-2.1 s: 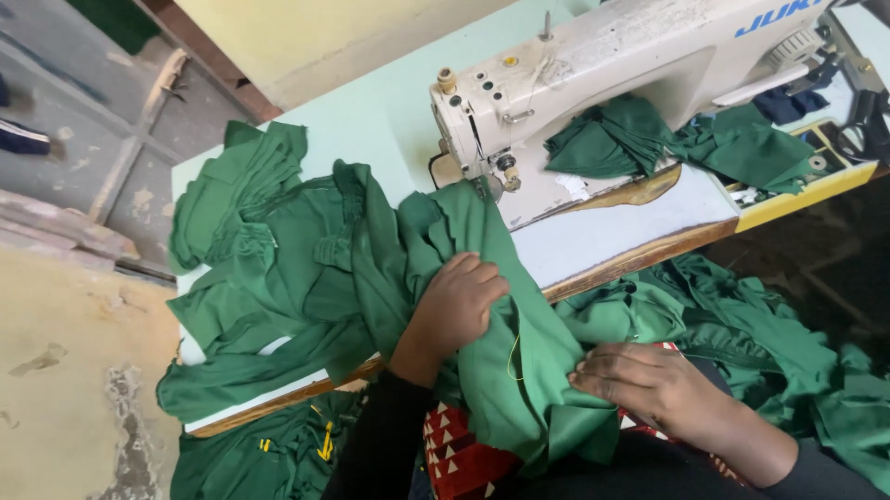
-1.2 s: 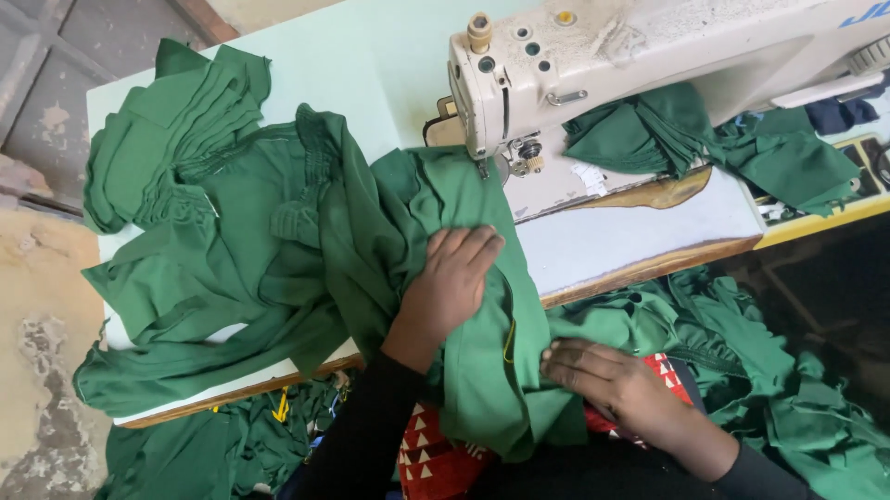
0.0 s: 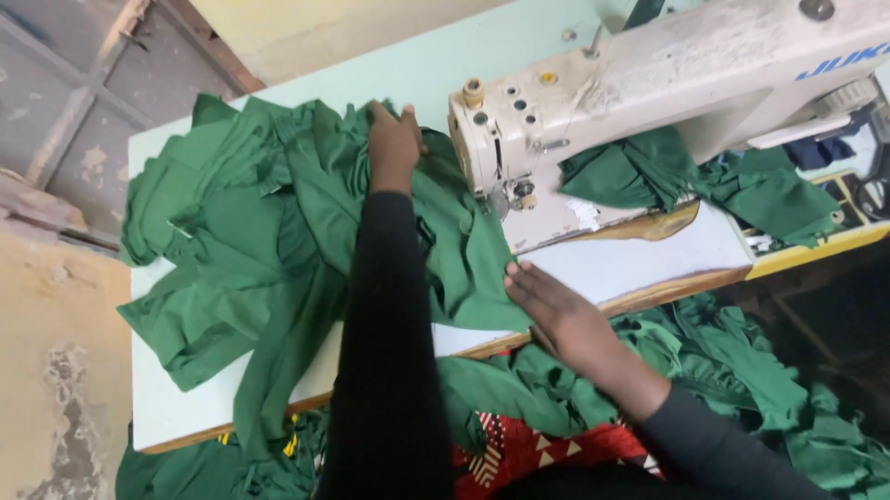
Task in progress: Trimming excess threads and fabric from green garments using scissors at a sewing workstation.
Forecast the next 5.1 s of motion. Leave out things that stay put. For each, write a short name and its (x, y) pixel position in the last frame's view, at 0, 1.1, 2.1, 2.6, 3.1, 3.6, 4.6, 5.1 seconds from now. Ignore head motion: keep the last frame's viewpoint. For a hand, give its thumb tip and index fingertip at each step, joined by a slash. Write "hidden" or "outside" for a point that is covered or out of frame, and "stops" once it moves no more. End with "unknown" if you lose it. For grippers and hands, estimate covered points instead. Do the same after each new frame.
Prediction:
green garment with yellow markings: (355, 229) (399, 240) (357, 188) (359, 176) (348, 176) (312, 202) (318, 246) (489, 482)
left hand: (410, 110)/(372, 100) (519, 330)/(517, 327) (473, 234)/(481, 235) (474, 239)/(478, 244) (463, 180)/(449, 150) (363, 154)/(365, 152) (364, 218)/(343, 205) (413, 353)/(432, 319)
right hand: (532, 322)/(505, 285) (549, 356)/(533, 333) (717, 168)/(718, 140) (749, 159)/(739, 151) unknown

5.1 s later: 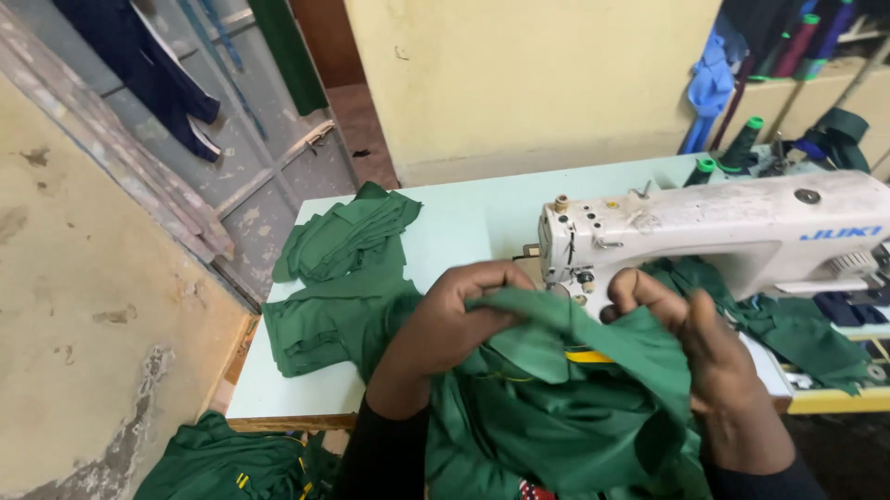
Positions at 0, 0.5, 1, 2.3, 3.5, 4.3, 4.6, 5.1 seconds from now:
green garment with yellow markings: (549, 396) (616, 421) (586, 401) (561, 378) (585, 434) (573, 397) (580, 411) (577, 415)
left hand: (519, 303)/(533, 288) (619, 379)/(647, 342) (450, 296)/(500, 276) (388, 251)/(397, 249) (529, 356)/(510, 366) (471, 254)/(463, 240) (500, 241)/(488, 236) (499, 290)/(498, 284)
right hand: (673, 302)/(621, 307) (711, 354)/(684, 355) (724, 378)/(681, 337) (778, 334)/(787, 266) (735, 400)/(720, 399) (768, 369)/(758, 370) (771, 412)/(770, 405) (776, 440)/(778, 413)

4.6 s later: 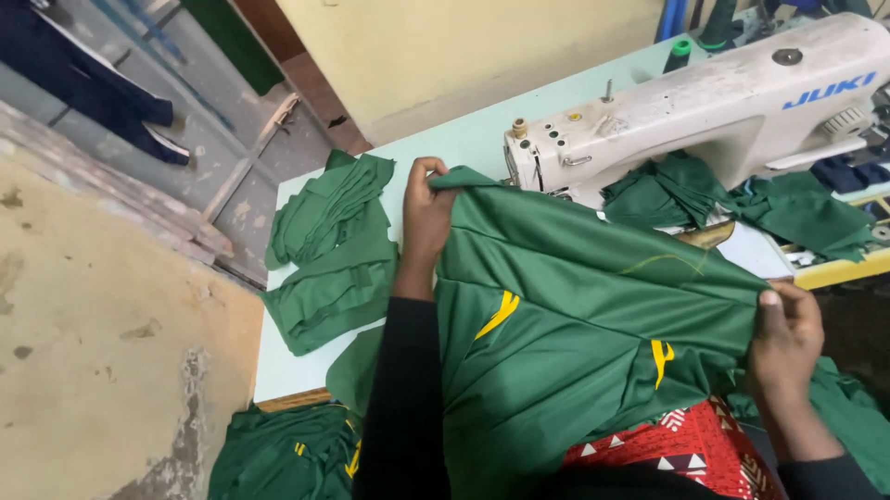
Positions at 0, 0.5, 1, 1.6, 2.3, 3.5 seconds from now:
green garment with yellow markings: (570, 333) (570, 337) (543, 342) (531, 344) (529, 341) (481, 421)
left hand: (458, 182)/(444, 179) (474, 232)/(471, 226) (479, 296)/(472, 265) (459, 293)/(459, 263) (453, 295)/(458, 265) (403, 346)/(397, 372)
right hand: (766, 295)/(765, 289) (771, 322)/(771, 296) (615, 316)/(613, 273) (618, 312)/(612, 274) (616, 311)/(611, 274) (580, 449)/(573, 458)

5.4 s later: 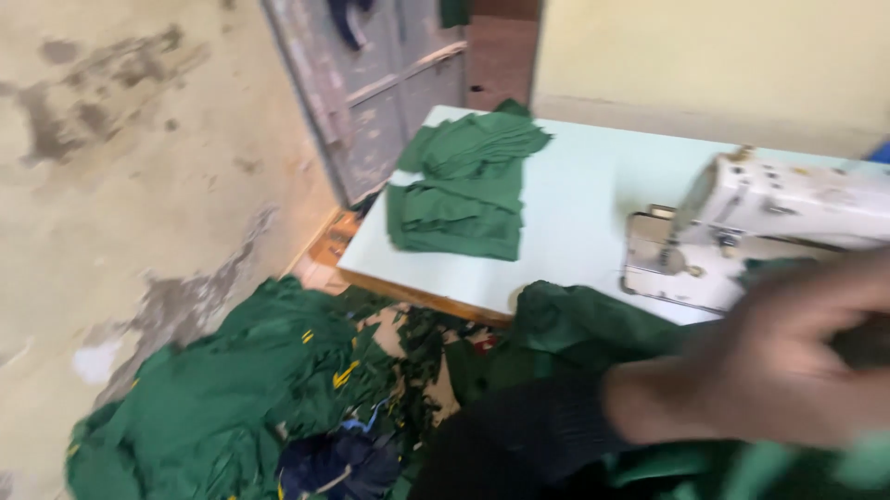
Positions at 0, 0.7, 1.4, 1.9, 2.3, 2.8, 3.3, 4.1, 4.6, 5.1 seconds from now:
green garment with yellow markings: (612, 347) (655, 384) (590, 430) (709, 414) (625, 372) (620, 387) (643, 391) (615, 365) (611, 380) (636, 360)
left hand: (719, 374)/(848, 300) (687, 364)/(689, 372) (597, 317)/(603, 322) (745, 336)/(763, 334) (688, 316)/(693, 315) (693, 346)/(725, 339) (662, 322)/(711, 319) (599, 248)/(584, 246) (638, 240)/(624, 250) (638, 229)/(626, 237)
right hand: (883, 214)/(802, 226) (797, 364)/(772, 361) (599, 336)/(586, 335) (831, 327)/(817, 324) (633, 402)/(608, 391) (679, 367)/(677, 354) (687, 361)/(693, 353) (676, 390)/(690, 395) (621, 380)/(616, 352) (646, 369)/(647, 355)

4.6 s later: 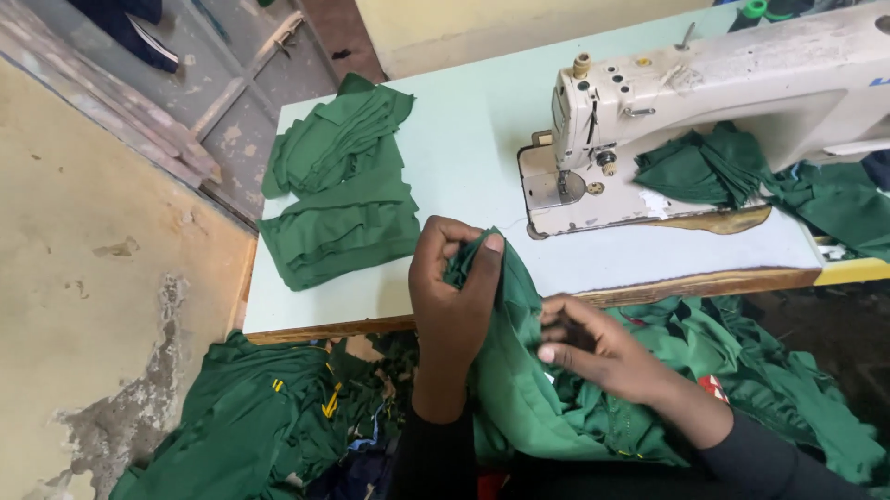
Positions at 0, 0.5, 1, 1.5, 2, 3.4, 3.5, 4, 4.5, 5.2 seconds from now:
green garment with yellow markings: (528, 382) (536, 367) (568, 324) (570, 308) (560, 285) (545, 312) (546, 318) (526, 336) (555, 352) (576, 330)
left hand: (489, 236)/(481, 252) (486, 223)/(481, 231) (525, 182)/(516, 191) (552, 165)/(548, 163) (557, 147)/(558, 140) (492, 271)/(501, 263) (502, 277)/(512, 284) (530, 242)/(506, 217) (554, 352)/(562, 331) (577, 296)/(574, 243)
right hand: (549, 359)/(537, 327) (554, 365)/(553, 343) (590, 299)/(630, 315) (588, 241)/(586, 233) (577, 228)/(577, 224) (596, 292)/(547, 298) (603, 292)/(543, 300) (561, 326)/(521, 331) (612, 341)/(583, 366) (599, 323)/(619, 334)

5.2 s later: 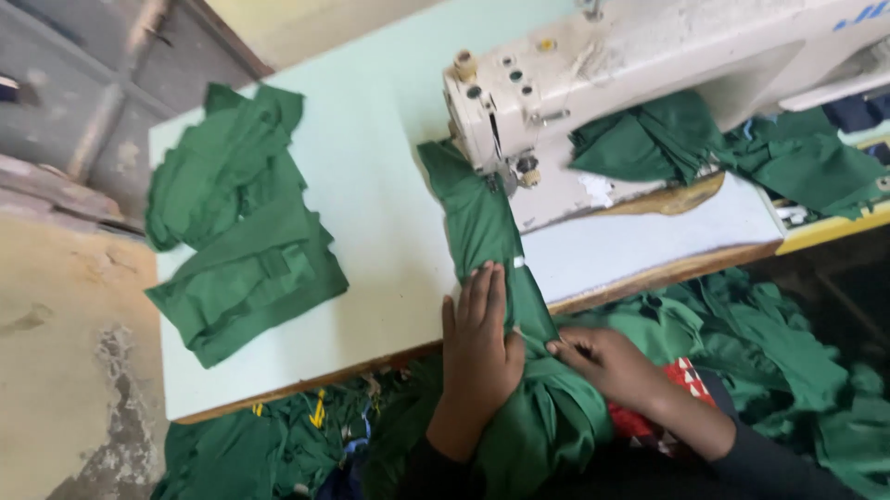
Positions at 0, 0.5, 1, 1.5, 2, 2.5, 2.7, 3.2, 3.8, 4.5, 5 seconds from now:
green garment with yellow markings: (521, 368) (524, 365) (525, 371) (535, 376) (520, 341) (509, 320) (497, 299) (487, 307) (470, 306) (488, 305) (485, 311)
left hand: (516, 331)/(504, 270) (512, 302)/(510, 280) (518, 294)/(523, 279) (537, 301)/(528, 276) (522, 271)/(511, 229) (515, 235)/(511, 205) (532, 281)/(469, 219) (478, 289)/(451, 235) (478, 287)/(447, 237) (521, 302)/(509, 259) (521, 266)/(517, 257)
right hand: (548, 348)/(571, 357) (531, 296)/(523, 255) (533, 346)/(532, 324) (563, 360)/(546, 325) (563, 313)/(529, 277) (524, 273)/(523, 251) (527, 331)/(517, 304) (536, 313)/(520, 305) (517, 319)/(507, 314) (553, 320)/(539, 288) (561, 329)/(538, 289)

